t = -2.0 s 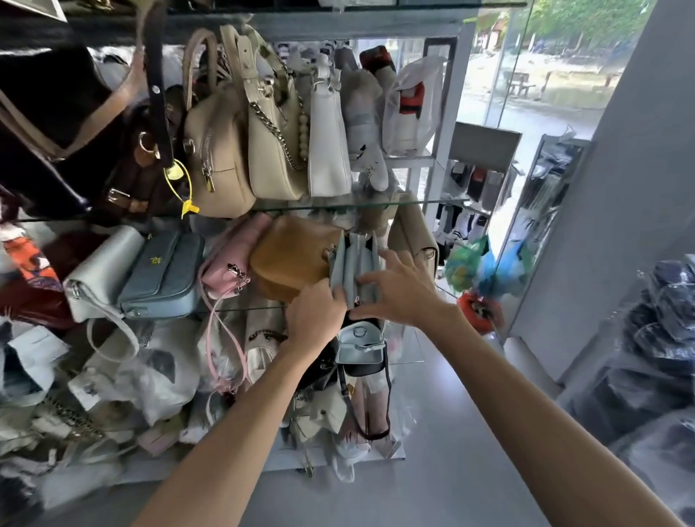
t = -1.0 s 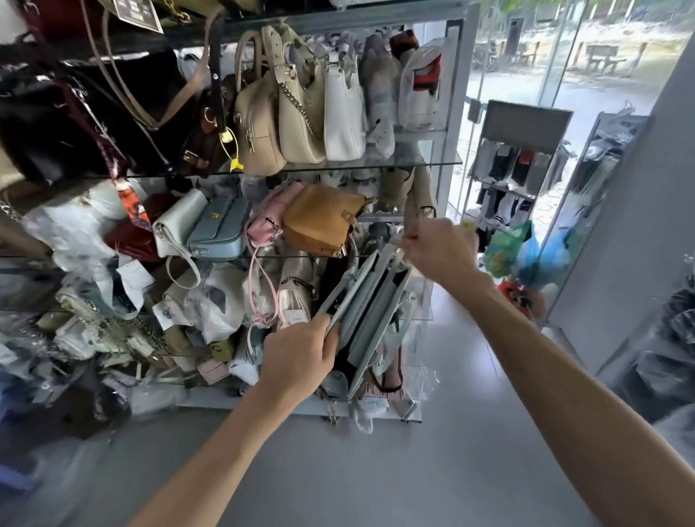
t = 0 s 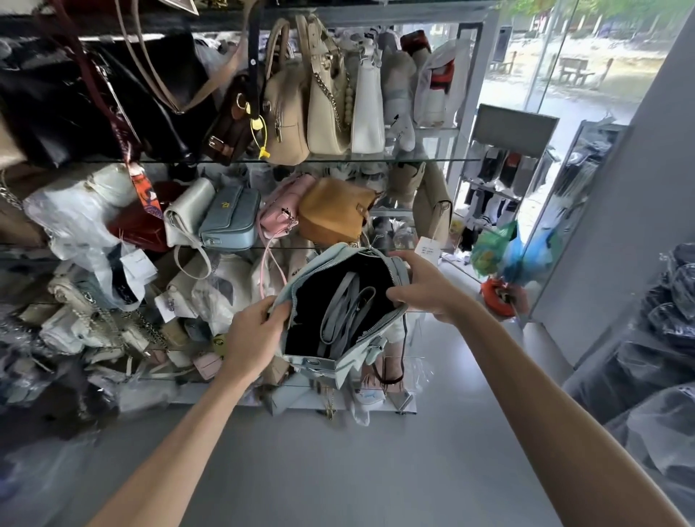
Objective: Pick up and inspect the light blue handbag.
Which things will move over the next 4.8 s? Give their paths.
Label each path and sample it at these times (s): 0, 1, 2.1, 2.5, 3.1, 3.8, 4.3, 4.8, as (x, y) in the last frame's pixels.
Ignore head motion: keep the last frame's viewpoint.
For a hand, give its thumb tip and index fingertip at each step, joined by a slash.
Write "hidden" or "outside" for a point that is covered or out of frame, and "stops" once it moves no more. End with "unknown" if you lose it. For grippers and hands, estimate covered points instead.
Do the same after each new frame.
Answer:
light blue handbag: (342, 313) (338, 299) (345, 312) (341, 308) (371, 326) (366, 330) (352, 309) (358, 302)
left hand: (286, 298)/(285, 322) (295, 275)/(291, 269) (296, 302)/(302, 298) (294, 298)/(298, 296) (345, 277)/(345, 263) (358, 261)/(360, 253) (320, 285)/(309, 274) (315, 289)/(321, 283)
right hand: (392, 298)/(389, 260) (367, 272)/(380, 267) (397, 237)/(385, 244) (390, 239)/(383, 228) (355, 246)/(358, 223) (360, 234)/(380, 216) (384, 222)/(407, 207) (364, 215)/(392, 201)

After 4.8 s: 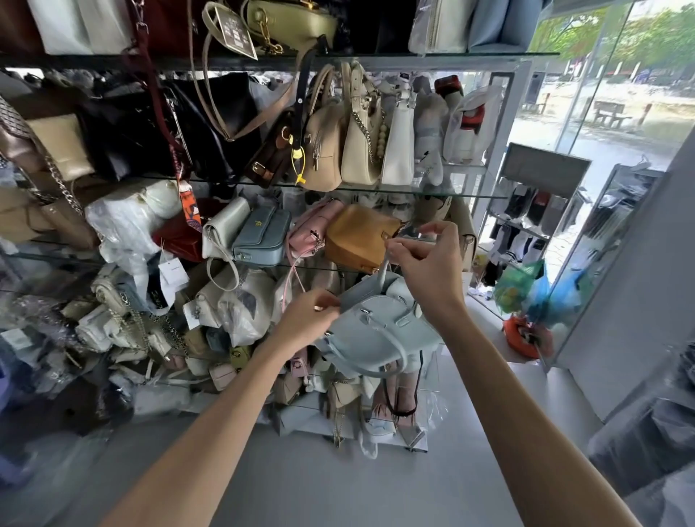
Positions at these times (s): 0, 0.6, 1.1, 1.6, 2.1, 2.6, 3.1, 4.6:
light blue handbag: (378, 326) (404, 326) (368, 327) (363, 304) (356, 291) (365, 290) (344, 294) (350, 293)
left hand: (337, 310)/(343, 305) (395, 291)/(381, 313) (385, 283)/(376, 290) (374, 266)/(359, 254) (367, 213)/(358, 240) (355, 299)/(354, 279) (338, 289)/(343, 276) (321, 275)/(330, 245)
right hand: (390, 243)/(418, 232) (446, 240)/(464, 226) (414, 298)/(414, 293) (411, 275)/(419, 270) (388, 263)/(394, 279) (340, 322)/(340, 290) (340, 311)/(342, 300) (392, 264)/(397, 265)

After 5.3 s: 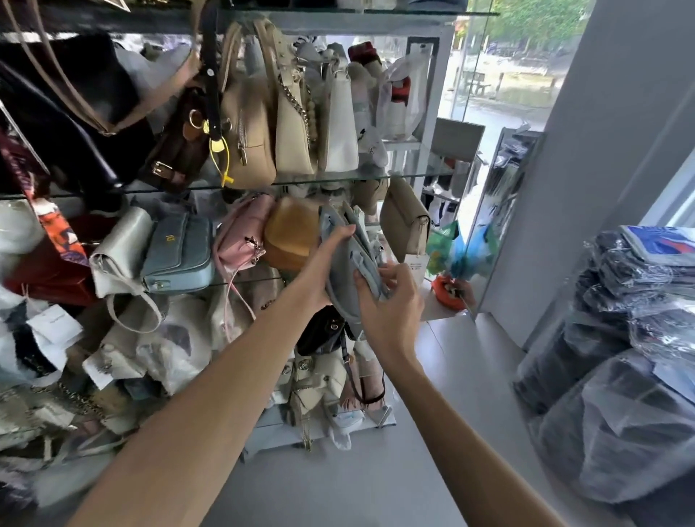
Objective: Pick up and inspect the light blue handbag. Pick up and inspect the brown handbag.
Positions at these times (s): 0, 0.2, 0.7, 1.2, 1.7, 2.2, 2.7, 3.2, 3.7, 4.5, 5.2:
light blue handbag: (352, 266) (363, 250) (368, 217) (367, 220) (361, 205) (364, 222) stops
tan brown leather handbag: (293, 233) (293, 233) (293, 233) (293, 233) (301, 229) (294, 229) (296, 247) (277, 255) (278, 253) (274, 254) (281, 262)
left hand: (362, 229)/(351, 243) (378, 222)/(368, 231) (370, 201)/(378, 213) (369, 206)/(371, 216) (345, 239)/(335, 216) (308, 209)/(289, 205) (274, 235)/(272, 238) (272, 260)/(266, 209) (260, 249)/(275, 219) (285, 255)/(281, 235) (248, 223)/(255, 231)
right hand: (358, 274)/(376, 276) (371, 258)/(387, 260) (371, 220)/(380, 220) (359, 224)/(377, 221) (350, 218)/(352, 218) (314, 213)/(311, 228) (297, 210)/(303, 209) (276, 244)/(292, 235) (290, 249)/(287, 237) (277, 238)/(282, 244) (282, 243)/(291, 238)

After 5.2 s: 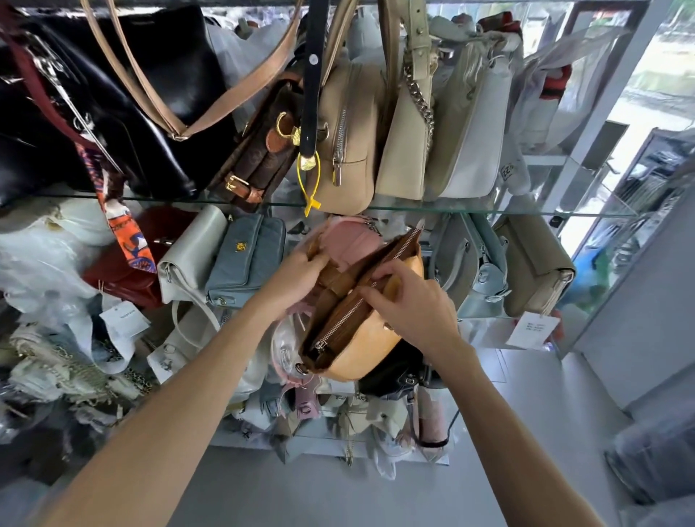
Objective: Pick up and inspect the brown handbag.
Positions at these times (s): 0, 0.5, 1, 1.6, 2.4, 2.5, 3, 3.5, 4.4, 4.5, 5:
tan brown leather handbag: (361, 310) (362, 308) (380, 304) (397, 303) (396, 312) (396, 314) (401, 311) (404, 311) (385, 331) (387, 324) (387, 320)
left hand: (326, 249)/(333, 259) (352, 305)/(334, 307) (355, 274)/(348, 298) (355, 286)/(347, 305) (354, 302)/(343, 326) (355, 301)/(338, 325) (362, 294)/(340, 318) (367, 298)/(344, 319) (354, 314)/(331, 329) (346, 314)/(328, 331) (363, 270)/(356, 284)
right hand: (366, 287)/(377, 280) (405, 278)/(387, 265) (344, 315)/(351, 305) (352, 315)/(368, 315) (330, 350)/(340, 348) (340, 342)/(361, 350) (350, 338)/(375, 341) (367, 342)/(385, 352) (423, 278)/(414, 272) (455, 246)/(461, 246) (389, 302)/(393, 291)

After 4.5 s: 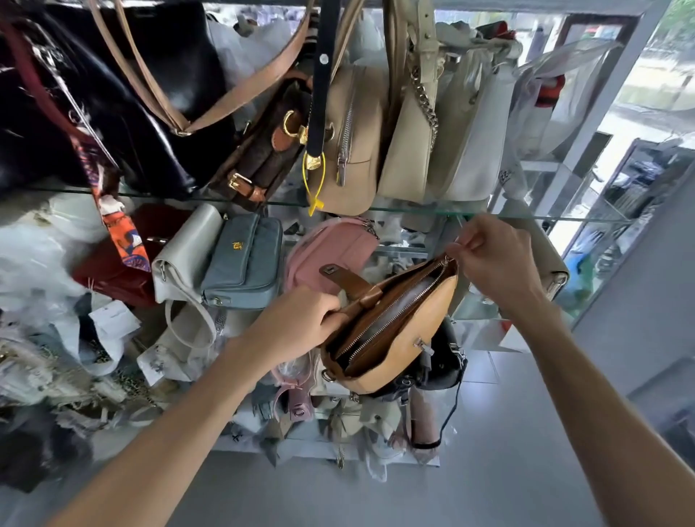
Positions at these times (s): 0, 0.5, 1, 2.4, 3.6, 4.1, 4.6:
tan brown leather handbag: (389, 324) (386, 320) (382, 314) (379, 350) (400, 308) (396, 297) (393, 292)
left hand: (346, 314)/(328, 330) (362, 270)/(355, 284) (339, 268)/(326, 279) (368, 283)/(368, 276) (360, 249)/(352, 273) (354, 241)/(344, 260) (351, 244)/(360, 231)
right hand: (453, 248)/(460, 247) (388, 302)/(391, 292) (399, 304)/(411, 327) (389, 292)/(388, 296) (381, 286)/(385, 284) (358, 273)/(364, 281) (368, 256)/(374, 254)

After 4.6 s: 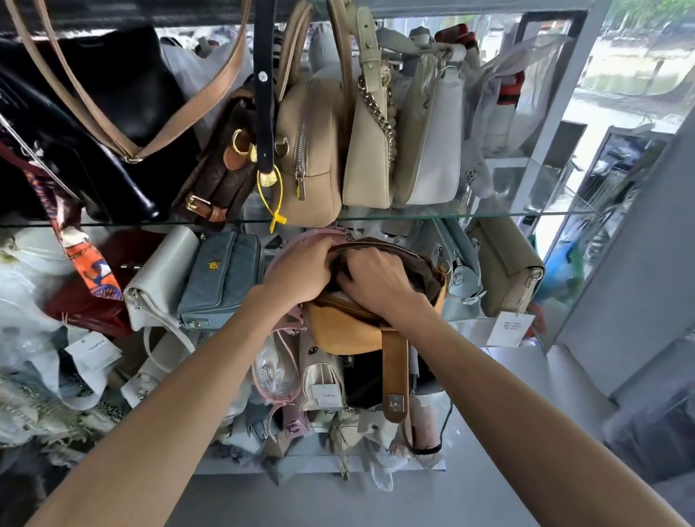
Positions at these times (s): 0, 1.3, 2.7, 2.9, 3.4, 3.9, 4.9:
tan brown leather handbag: (371, 301) (371, 302) (372, 308) (375, 314) (377, 312) (382, 314) (373, 306)
left hand: (325, 256)/(335, 242) (380, 238)/(367, 253) (326, 306)/(336, 299) (329, 297)/(330, 303) (296, 307)/(305, 312) (299, 307)/(312, 315) (291, 261)/(290, 281)
right hand: (343, 267)/(349, 264) (376, 254)/(384, 258) (343, 315)/(351, 284) (320, 335)/(319, 327) (305, 319)/(322, 308) (307, 313)/(322, 309) (364, 285)/(358, 281)

